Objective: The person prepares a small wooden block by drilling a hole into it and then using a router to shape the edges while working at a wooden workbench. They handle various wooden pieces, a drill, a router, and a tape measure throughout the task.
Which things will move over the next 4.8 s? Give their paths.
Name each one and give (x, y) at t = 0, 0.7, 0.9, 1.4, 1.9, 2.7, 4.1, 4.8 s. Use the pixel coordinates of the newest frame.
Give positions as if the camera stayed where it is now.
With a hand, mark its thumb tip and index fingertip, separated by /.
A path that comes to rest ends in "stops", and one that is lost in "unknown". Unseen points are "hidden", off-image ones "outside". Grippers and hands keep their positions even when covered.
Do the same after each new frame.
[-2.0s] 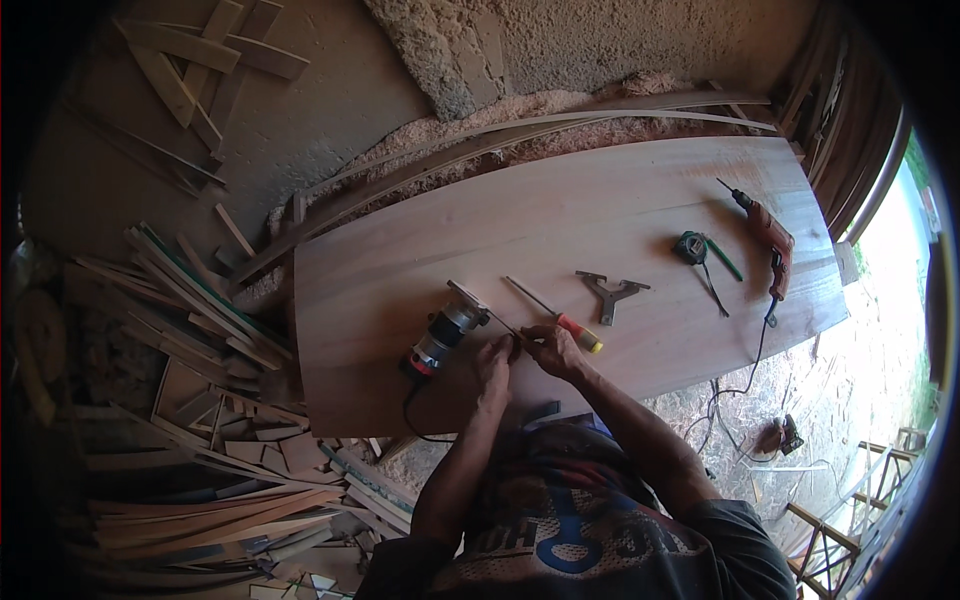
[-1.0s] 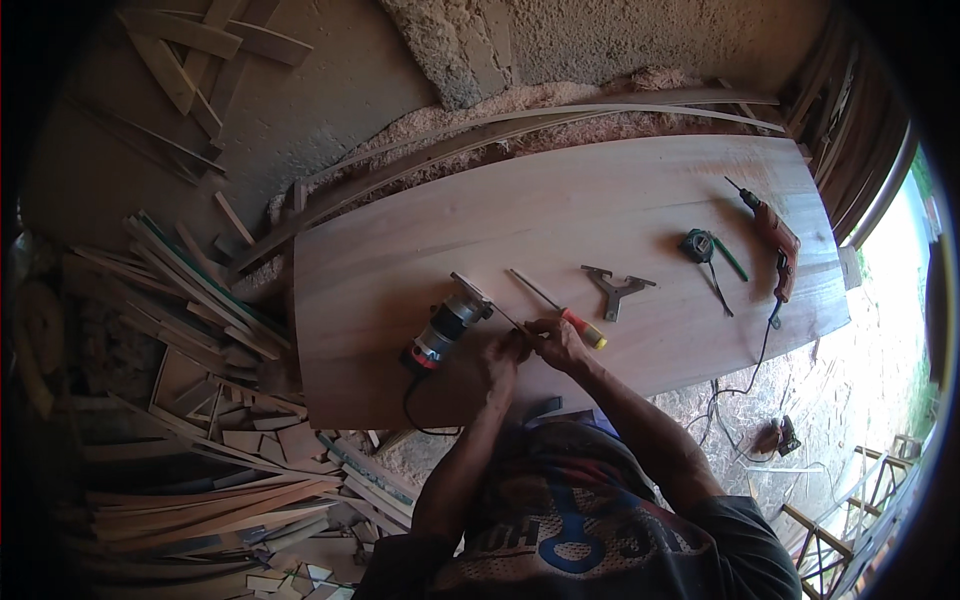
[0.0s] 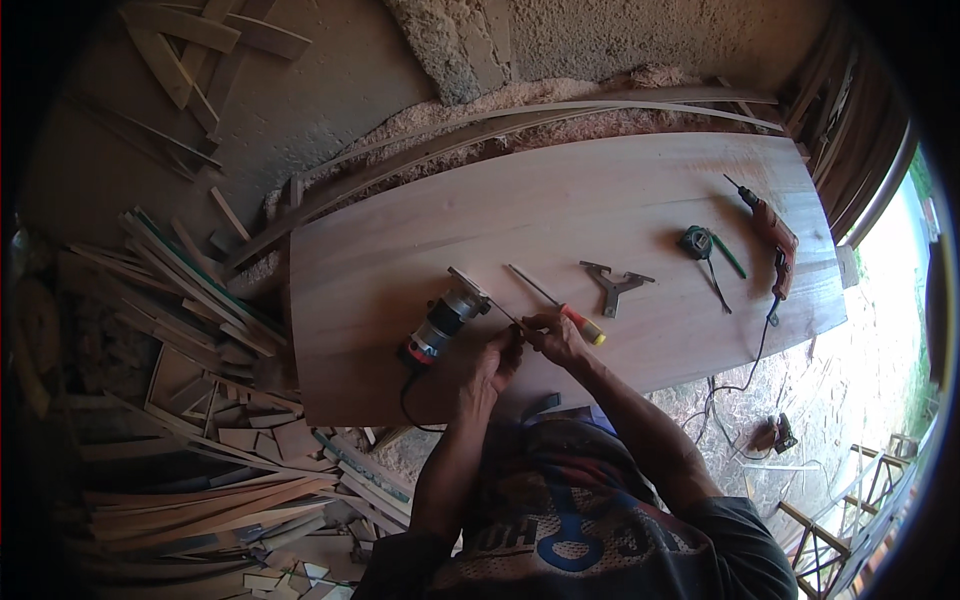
long thin wooden strip: (526, 330) (591, 397) (587, 397) (586, 399) (589, 405) (578, 404) (578, 401) (539, 353)
silver and black trim router with guide: (444, 319) (447, 321) (447, 321) (448, 320) (450, 327) (451, 338) (440, 342) (448, 345)
small black knob bolt: (516, 333) (517, 336) (515, 337) (517, 341) (517, 354) (524, 365) (518, 364) (531, 359)
left hand: (511, 329)/(516, 328) (517, 331)/(521, 335) (519, 339)/(517, 338) (517, 343)/(517, 340) (515, 349)/(516, 348) (525, 364)/(528, 358) (515, 359)/(526, 359) (515, 346)/(528, 346)
right hand: (526, 332)/(526, 327) (526, 334)/(525, 330) (526, 335)/(524, 331) (531, 324)/(525, 333) (528, 335)/(521, 344) (536, 349)/(524, 354) (527, 346)/(518, 351) (543, 361)/(539, 350)

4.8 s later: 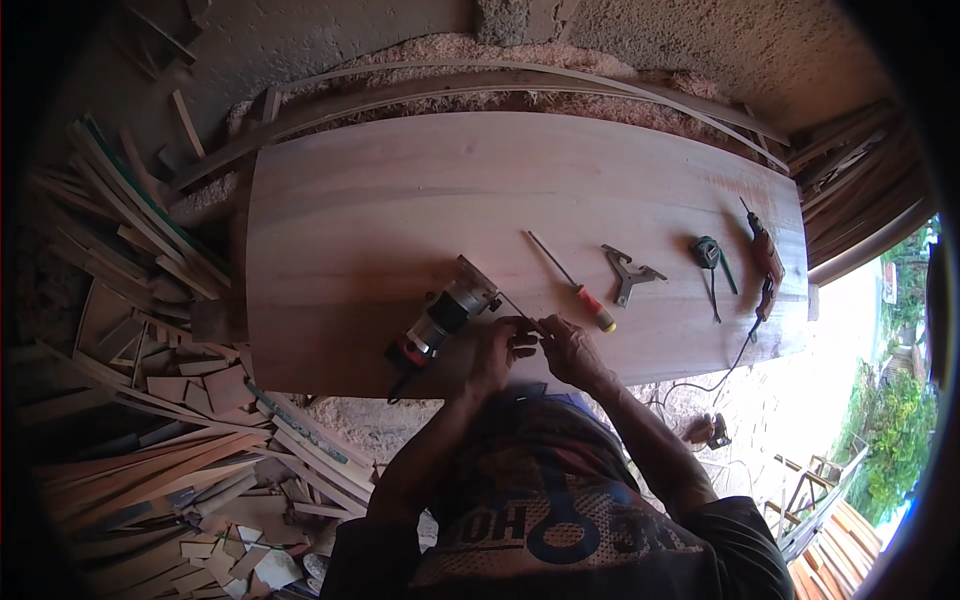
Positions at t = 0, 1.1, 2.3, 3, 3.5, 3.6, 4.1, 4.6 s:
long thin wooden strip: (542, 333) (537, 338) (586, 379) (550, 315) (562, 305) (565, 304) (578, 310) (586, 316)
silver and black trim router with guide: (447, 313) (472, 308) (463, 314) (467, 324) stops
small black knob bolt: (528, 336) (519, 344) hidden hidden (545, 315) (549, 315) hidden hidden
left hand: (513, 320)/(526, 321) (519, 338)/(522, 340) (528, 325)/(531, 342) (516, 338)/(509, 349) (543, 307)/(546, 308) (548, 309)/(549, 312) (566, 308)/(561, 311) (569, 307)/(565, 310)
right hand: (546, 341)/(543, 330) (537, 344)/(531, 335) (537, 333)/(531, 324) (556, 329)/(551, 311) (574, 321)/(564, 305) (577, 322)/(568, 307) (598, 332)/(586, 315) (609, 341)/(597, 316)

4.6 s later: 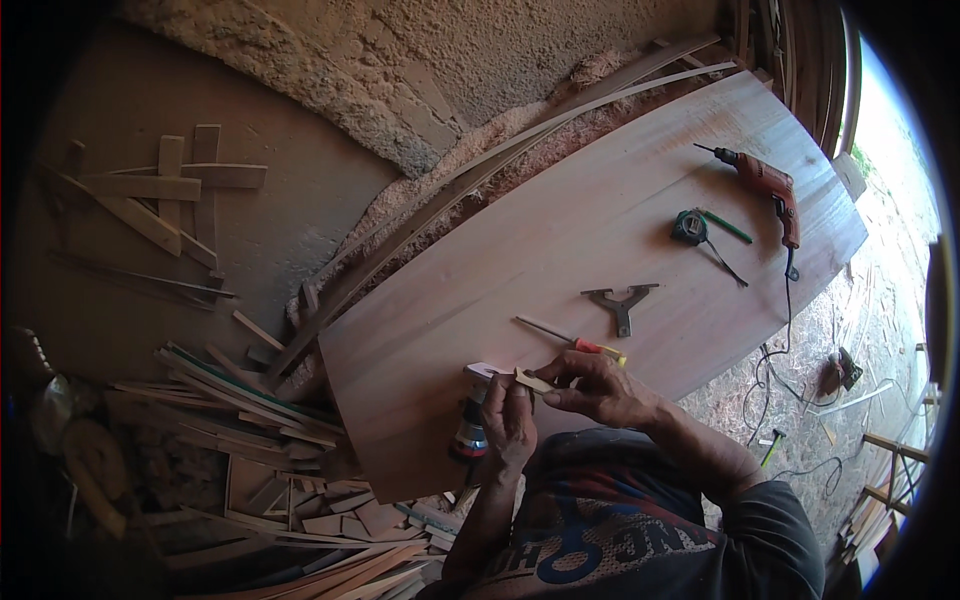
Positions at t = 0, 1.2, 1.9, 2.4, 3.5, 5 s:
long thin wooden strip: (534, 382) (480, 340) (353, 343) (416, 294) (489, 337) (490, 339)
left hand: (518, 382)/(527, 382) (466, 353)/(488, 331) (238, 261)/(250, 231) (426, 321)/(396, 280) (497, 348)/(478, 316) (500, 350)/(478, 316)
right hand: (548, 399)/(542, 379) (494, 364)/(485, 324) (340, 258)/(347, 254) (424, 261)/(436, 297) (507, 314)/(505, 332) (504, 326)/(507, 332)

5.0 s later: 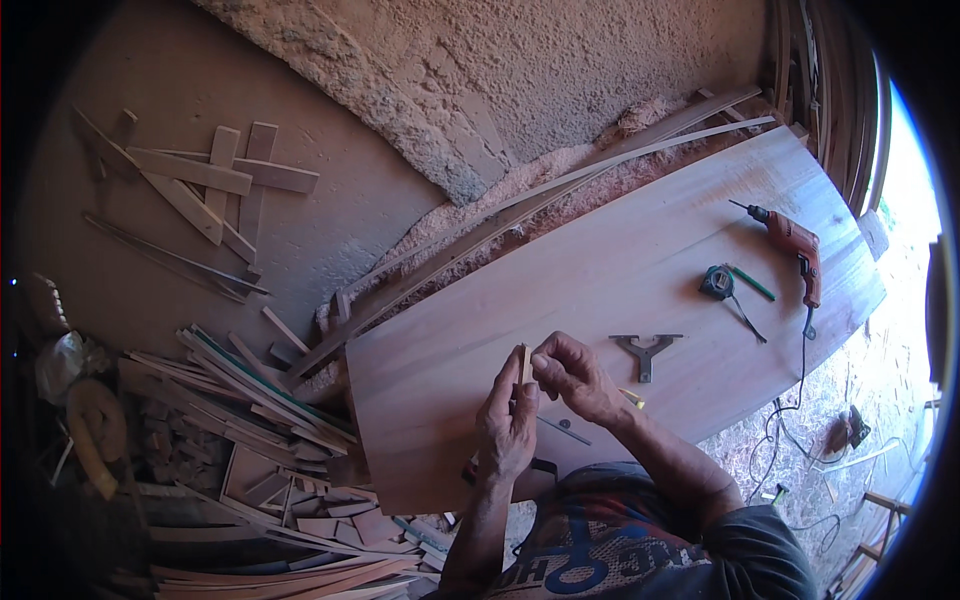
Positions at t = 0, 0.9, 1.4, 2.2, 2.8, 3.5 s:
right hand: (538, 361)/(539, 367) (540, 358)/(536, 366) (536, 375)/(543, 360) (542, 371)/(539, 379) (538, 384)/(539, 370) (530, 376)/(532, 378)

